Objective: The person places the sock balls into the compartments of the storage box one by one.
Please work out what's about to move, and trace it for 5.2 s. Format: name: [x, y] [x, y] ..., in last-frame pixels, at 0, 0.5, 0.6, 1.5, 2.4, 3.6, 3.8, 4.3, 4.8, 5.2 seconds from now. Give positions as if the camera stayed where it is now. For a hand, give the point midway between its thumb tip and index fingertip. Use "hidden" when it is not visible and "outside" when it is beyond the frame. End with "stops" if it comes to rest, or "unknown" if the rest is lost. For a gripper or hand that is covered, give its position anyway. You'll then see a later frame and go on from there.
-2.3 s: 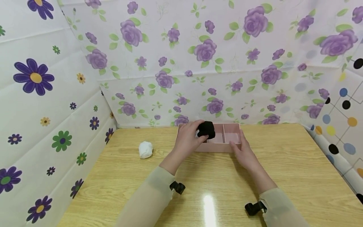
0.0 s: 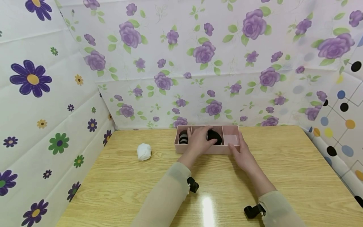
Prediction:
left hand: [212, 133] [211, 132] [210, 131] [191, 137] [165, 142] [144, 146] stops

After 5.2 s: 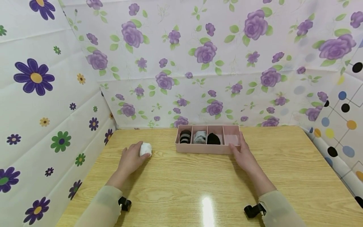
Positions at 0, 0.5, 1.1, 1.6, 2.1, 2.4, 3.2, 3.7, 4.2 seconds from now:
white sock ball: [145, 150] [149, 147] [156, 143] [167, 139] [179, 135] [184, 133] [196, 130] [207, 129] [218, 130]
left hand: [145, 147] [148, 144] [156, 141] [166, 137] [178, 132] [183, 129] [195, 127] [206, 126] [216, 127]

